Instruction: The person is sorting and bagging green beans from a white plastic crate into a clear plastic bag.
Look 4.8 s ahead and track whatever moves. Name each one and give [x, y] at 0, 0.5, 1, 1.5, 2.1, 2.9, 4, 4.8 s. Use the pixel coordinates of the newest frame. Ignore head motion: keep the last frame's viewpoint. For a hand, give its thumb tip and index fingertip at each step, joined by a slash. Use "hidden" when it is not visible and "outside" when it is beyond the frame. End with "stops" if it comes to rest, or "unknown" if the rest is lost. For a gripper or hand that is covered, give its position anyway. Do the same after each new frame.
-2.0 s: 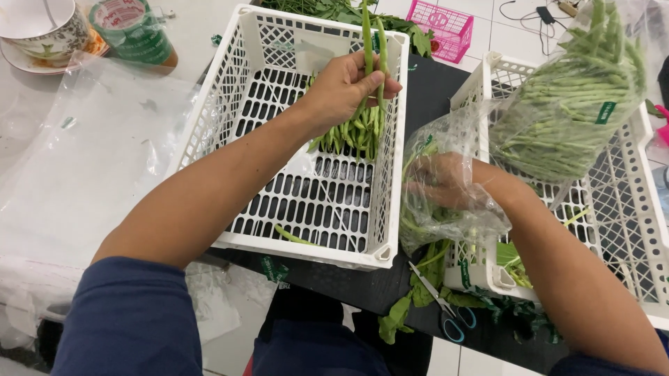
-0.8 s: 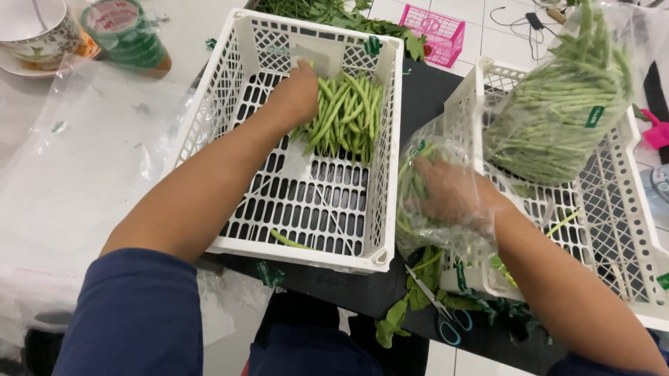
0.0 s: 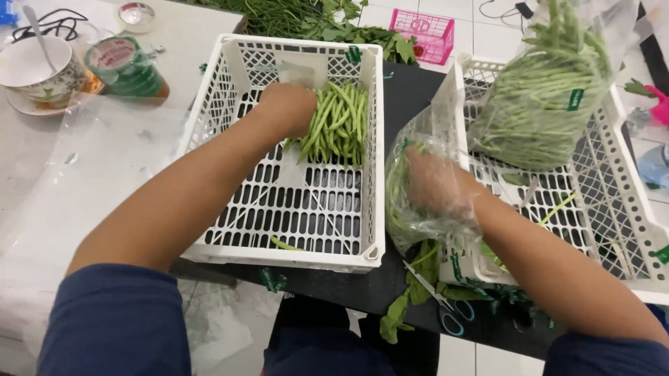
small open clear plastic bag of green beans: [426, 188] [425, 189] [427, 189] [428, 190] [423, 173] [398, 188] stops
small bunch of green beans: hidden hidden hidden hidden [428, 152] [486, 125] [390, 173] [382, 163]
left hand: [303, 122]/[301, 113] [315, 112]/[314, 97] [334, 126]/[333, 114] [334, 137]/[333, 124] [330, 137]/[326, 143] [345, 136]/[325, 150] [369, 149]/[389, 131] [367, 151]/[378, 134]
right hand: [415, 178]/[411, 167] [409, 184]/[406, 164] [392, 190]/[398, 147] [412, 195]/[408, 168] [418, 128]/[396, 142] [477, 230]/[474, 125] [395, 228]/[365, 170] [405, 179]/[358, 150]

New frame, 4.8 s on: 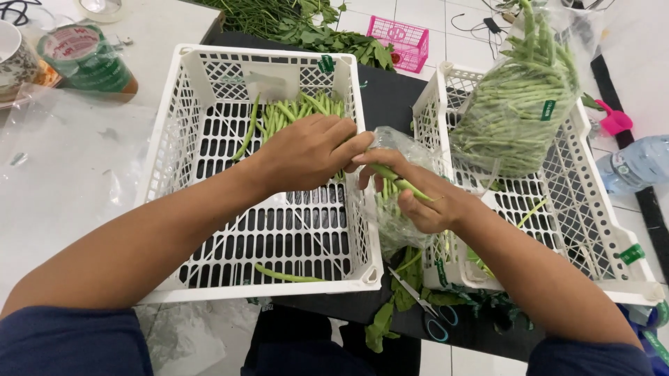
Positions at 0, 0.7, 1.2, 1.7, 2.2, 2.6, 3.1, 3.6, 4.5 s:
small bunch of green beans: [378, 169] [370, 143] [366, 137] [339, 94] [273, 85] [294, 106] hidden hidden hidden
left hand: [361, 156]/[373, 138] [343, 130]/[369, 124] [354, 146]/[355, 126] [332, 104]/[334, 91] [278, 112]/[284, 67] [292, 142]/[289, 105] [290, 124]/[277, 119] [281, 129]/[270, 146] [281, 131]/[270, 140]
right hand: [407, 188]/[355, 155] [418, 179]/[367, 156] [404, 150]/[396, 134] [410, 155]/[405, 152] [393, 191]/[395, 198] [385, 198]/[389, 182] [381, 183]/[394, 181] [381, 177]/[393, 187] [399, 196]/[396, 181]

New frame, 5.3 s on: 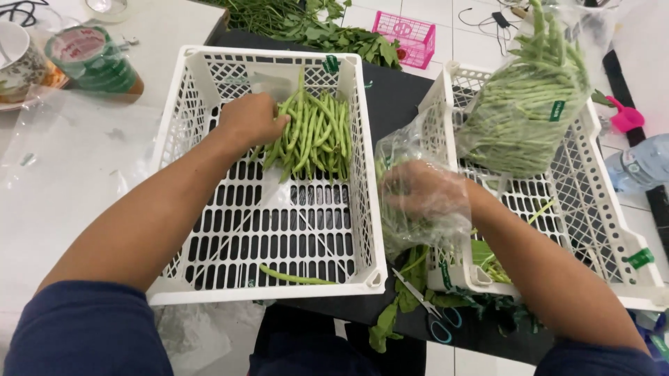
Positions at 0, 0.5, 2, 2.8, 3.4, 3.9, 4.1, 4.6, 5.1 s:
small open clear plastic bag of green beans: [418, 193] [418, 193] [430, 180] [416, 183] [416, 183] [416, 183] [416, 183] [416, 183] [416, 190]
pair of green beans: hidden hidden [449, 108] [422, 154] [509, 113] [374, 141] [366, 141] [346, 97] [312, 85]
left hand: [287, 119]/[271, 129] [291, 118]/[280, 122] [312, 106]/[298, 127] [319, 120]/[314, 131] [332, 117]/[331, 115] [349, 149]/[361, 133] [349, 149]/[348, 144] [334, 112]/[335, 108] [314, 114]/[320, 124]
right hand: [381, 203]/[379, 199] [380, 163]/[381, 183] [449, 99]/[448, 94] [403, 152]/[407, 134] [493, 139]/[519, 154] [389, 170]/[399, 166] [384, 165]/[395, 161] [391, 151]/[401, 142] [395, 165]/[394, 168]

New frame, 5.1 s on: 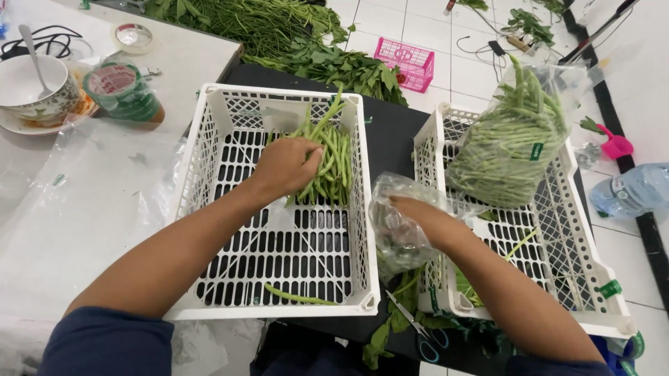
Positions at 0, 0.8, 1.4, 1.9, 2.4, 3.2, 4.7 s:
pair of green beans: [319, 127] [303, 141] hidden hidden hidden hidden hidden
left hand: [319, 153]/[324, 160] [302, 187]/[287, 189] [308, 191]/[304, 179] [301, 170]/[302, 173] [304, 159]/[307, 148] [308, 162]/[315, 152] [304, 143]/[292, 153]
right hand: [389, 202]/[388, 201] [398, 224]/[394, 208] [394, 226]/[390, 210] [393, 227]/[390, 213] stops

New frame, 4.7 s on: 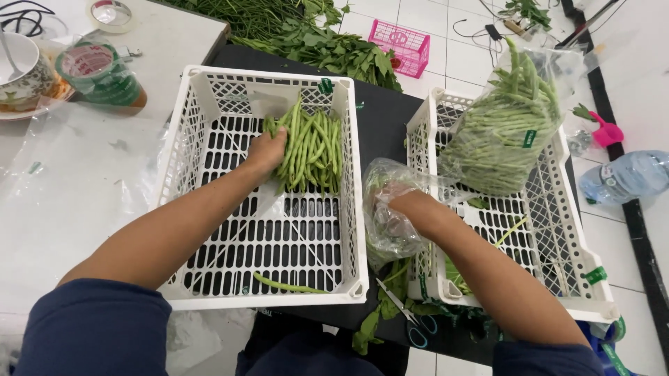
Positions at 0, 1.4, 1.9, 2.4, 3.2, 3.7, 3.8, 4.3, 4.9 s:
few green beans: hidden hidden hidden hidden [454, 142] [465, 152] [425, 159] [366, 199] [329, 160]
left hand: [293, 130]/[281, 140] [297, 113]/[269, 115] [290, 116]/[271, 139] [301, 116]/[284, 124] [334, 128]/[337, 125] [350, 160]/[358, 132] [360, 183]/[375, 148] [347, 196]/[353, 188] [328, 172]/[336, 167]

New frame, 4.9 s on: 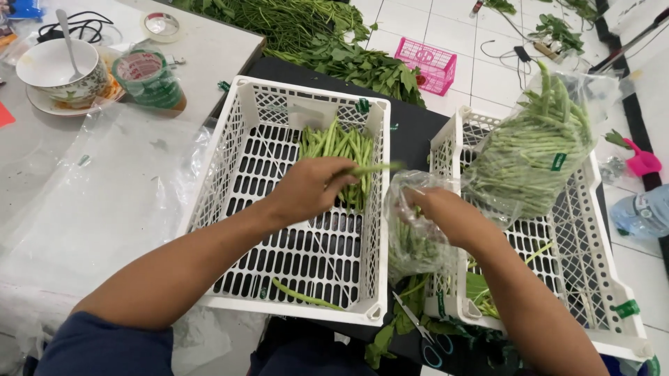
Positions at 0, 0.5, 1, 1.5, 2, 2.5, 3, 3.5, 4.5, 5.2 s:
small open clear plastic bag of green beans: [418, 225] [418, 226] [420, 227] [419, 227] [419, 225] [419, 226] [421, 227] [421, 226] [429, 225] [429, 234]
few green beans: [353, 171] [321, 149] [324, 155] hidden hidden hidden hidden hidden hidden hidden
few green beans: hidden hidden hidden hidden hidden hidden hidden hidden [420, 191] [455, 215]
left hand: [352, 183]/[360, 178] [324, 160]/[322, 168] [328, 167]/[324, 159] [338, 173]/[337, 148] [340, 177]/[348, 155] [340, 175]/[346, 162] [339, 179]/[341, 161] [347, 184]/[354, 162] [342, 181]/[342, 158] [342, 187]/[343, 174]
right hand: [395, 210]/[404, 210] [392, 248]/[390, 218] [397, 251]/[391, 230] [402, 255]/[391, 237] [402, 245]/[388, 229] [407, 241]/[387, 226] [406, 229]/[388, 219] [411, 221]/[391, 217] [413, 195]/[408, 202] [458, 236]/[451, 246]

